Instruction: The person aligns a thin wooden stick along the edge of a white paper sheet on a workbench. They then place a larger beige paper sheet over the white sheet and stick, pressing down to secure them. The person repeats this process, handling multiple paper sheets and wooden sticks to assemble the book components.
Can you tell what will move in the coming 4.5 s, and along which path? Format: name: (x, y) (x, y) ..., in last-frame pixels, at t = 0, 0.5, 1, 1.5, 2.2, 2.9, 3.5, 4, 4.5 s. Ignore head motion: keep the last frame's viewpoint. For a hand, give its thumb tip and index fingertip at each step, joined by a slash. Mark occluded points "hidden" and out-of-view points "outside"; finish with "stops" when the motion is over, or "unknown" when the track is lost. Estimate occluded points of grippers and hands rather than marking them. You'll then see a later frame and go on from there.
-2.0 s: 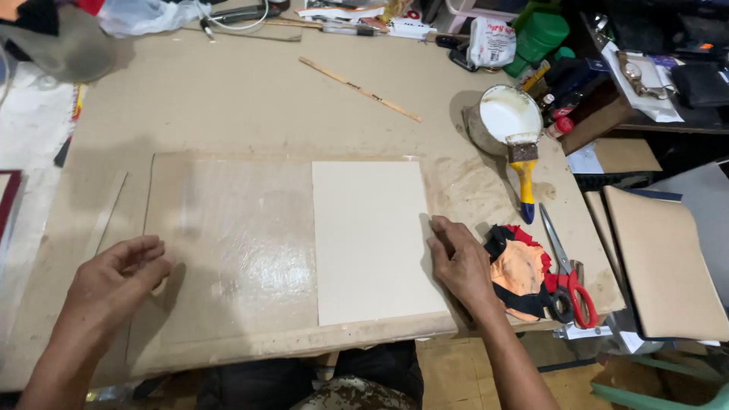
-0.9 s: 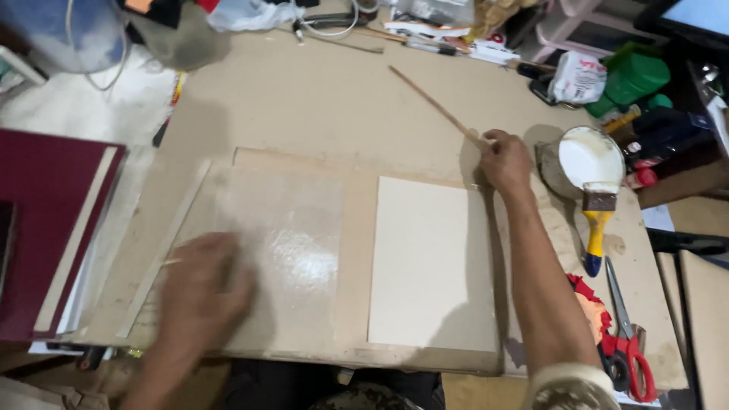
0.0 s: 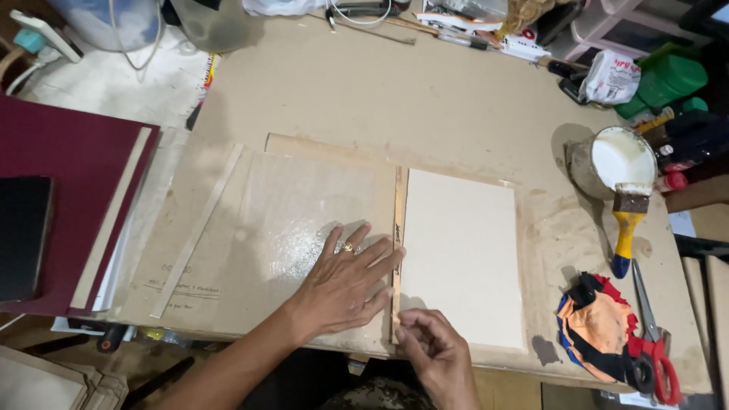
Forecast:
thin wooden spacer stick: (399, 253) (396, 237) (402, 236) stops
narrow cardboard spine strip: (198, 228) (198, 228) (198, 228) (198, 228) (210, 215) (192, 225) (392, 223) (395, 229) (397, 229)
left hand: (389, 292)/(401, 254) (388, 288)/(398, 244) (397, 291)/(405, 244) (402, 305)/(409, 255) (232, 236)/(195, 214) (185, 239)/(178, 236) (374, 258)/(383, 246) (380, 268)/(385, 257) (382, 266)/(389, 256)
right hand: (400, 335)/(396, 317) (421, 326)/(426, 279) (417, 327)/(422, 280) (416, 325)/(421, 278) (425, 278)/(419, 268) (390, 290)/(393, 254) (392, 296)/(394, 274) stops

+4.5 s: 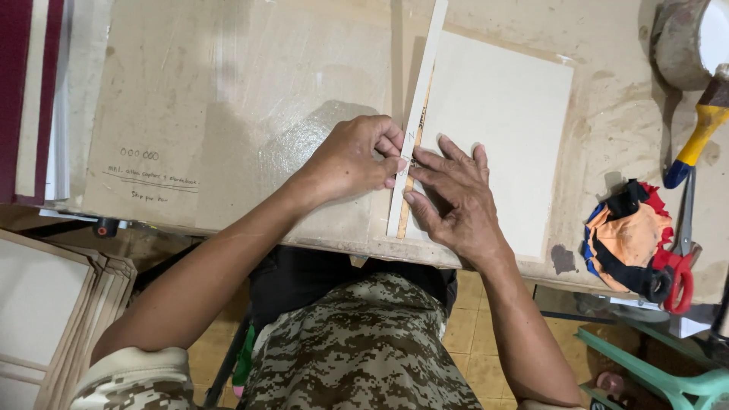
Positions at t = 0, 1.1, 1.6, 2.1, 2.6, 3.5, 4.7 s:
narrow cardboard spine strip: (416, 116) (416, 115) (409, 133) (411, 131) (409, 134) (409, 133) (405, 146)
left hand: (393, 164)/(402, 152) (394, 162)/(402, 148) (390, 166)/(404, 125) (402, 151)/(422, 100) (427, 88)/(422, 69) (427, 67)/(426, 63) (404, 168)/(417, 59)
right hand: (404, 197)/(407, 175) (388, 212)/(410, 158) (390, 213)/(406, 165) (394, 210)/(402, 163) (399, 206)/(403, 168) (393, 219)/(400, 164) (440, 22)/(438, 22)

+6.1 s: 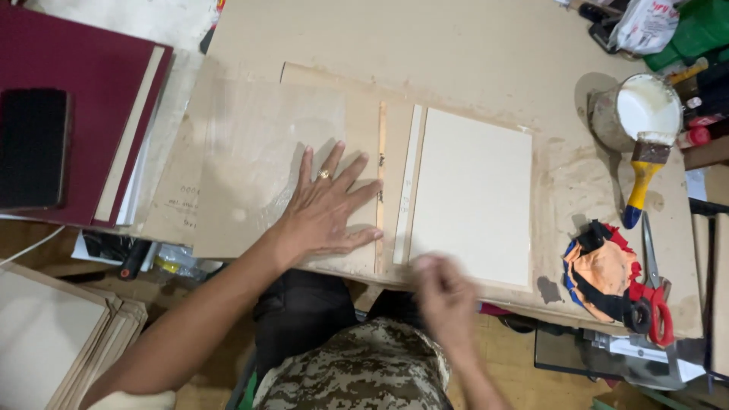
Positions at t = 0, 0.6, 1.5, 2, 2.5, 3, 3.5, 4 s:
thin wooden spacer stick: (380, 188) (400, 178) stops
cover board with glossy beige and white sides: (271, 173) (273, 167) (272, 174) (298, 128) (336, 160) (316, 154) (334, 160) (335, 159)
left hand: (380, 236)/(382, 183) (392, 225)/(397, 183) (205, 147)/(192, 128) (141, 117)/(173, 90) (246, 151)/(240, 129) (245, 140)/(244, 121) (278, 150)/(268, 129) (284, 153)/(266, 128)
right hand: (419, 263)/(408, 268) (455, 230)/(458, 225) (380, 193)/(375, 178) (399, 165)/(401, 156) (427, 165)/(419, 159) (389, 228)/(389, 209) (392, 238)/(393, 218) (392, 237)/(394, 218)

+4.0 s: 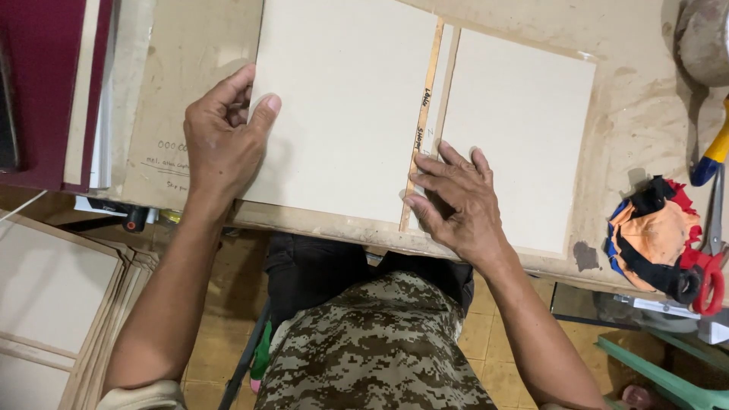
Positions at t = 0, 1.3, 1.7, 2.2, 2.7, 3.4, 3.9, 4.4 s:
left hand: (274, 100)/(250, 66) (268, 104)/(247, 72) (272, 103)/(251, 70) (272, 102)/(251, 70) (273, 100)/(253, 69) (278, 124)/(259, 86) (231, 97)/(252, 118) (267, 108)/(278, 76)

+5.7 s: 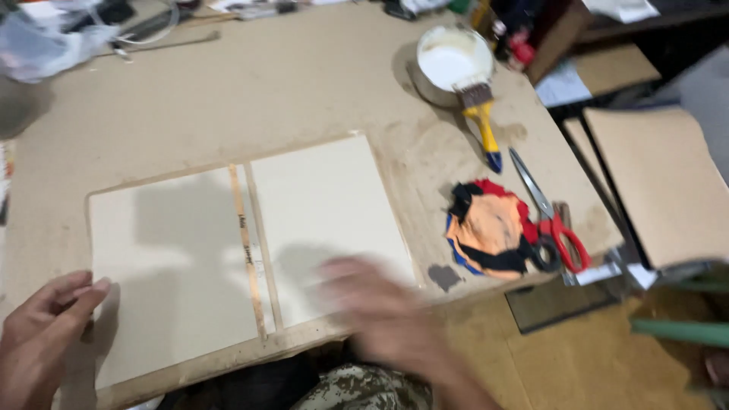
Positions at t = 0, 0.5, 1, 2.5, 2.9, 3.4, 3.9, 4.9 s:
cover board with glossy beige and white sides: (171, 268) (169, 270) (167, 269) (99, 246) (30, 279) outside (46, 231) (39, 243)
narrow cardboard spine strip: (257, 245) (257, 245) (257, 245) (257, 245) (257, 245) (259, 235) (259, 238) (278, 234)
left hand: (107, 283)/(92, 275) (129, 276)/(96, 276) (121, 271)/(92, 275) outside outside outside (51, 224)/(59, 222) (201, 290)/(196, 282)

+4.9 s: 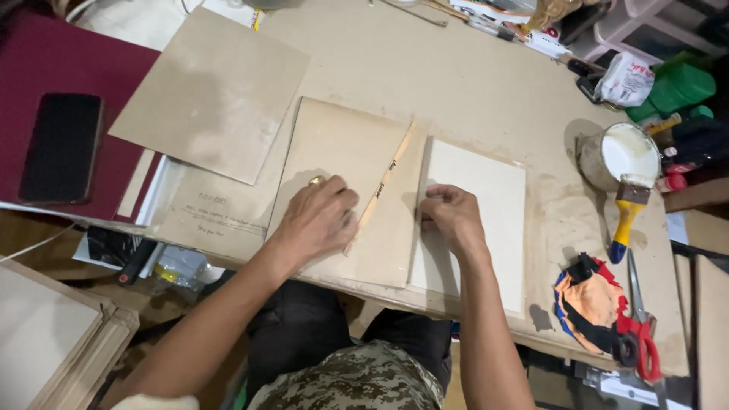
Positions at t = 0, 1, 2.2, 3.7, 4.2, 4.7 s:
thin wooden spacer stick: (382, 184) (383, 164) (366, 188) (378, 206) (389, 205) (389, 114)
white cover board: (478, 222) (478, 222) (478, 222) (499, 227) (599, 269) (693, 308)
narrow cardboard spine strip: (419, 207) (466, 117) stops
left hand: (350, 217)/(348, 208) (391, 204)/(390, 173) (367, 211)/(368, 196) (416, 237)/(416, 179) (415, 207)/(398, 171) (378, 130)/(386, 121)
right hand: (422, 208)/(426, 194) (429, 173)/(446, 153) (442, 172)/(446, 160) (491, 158)/(502, 130) unknown

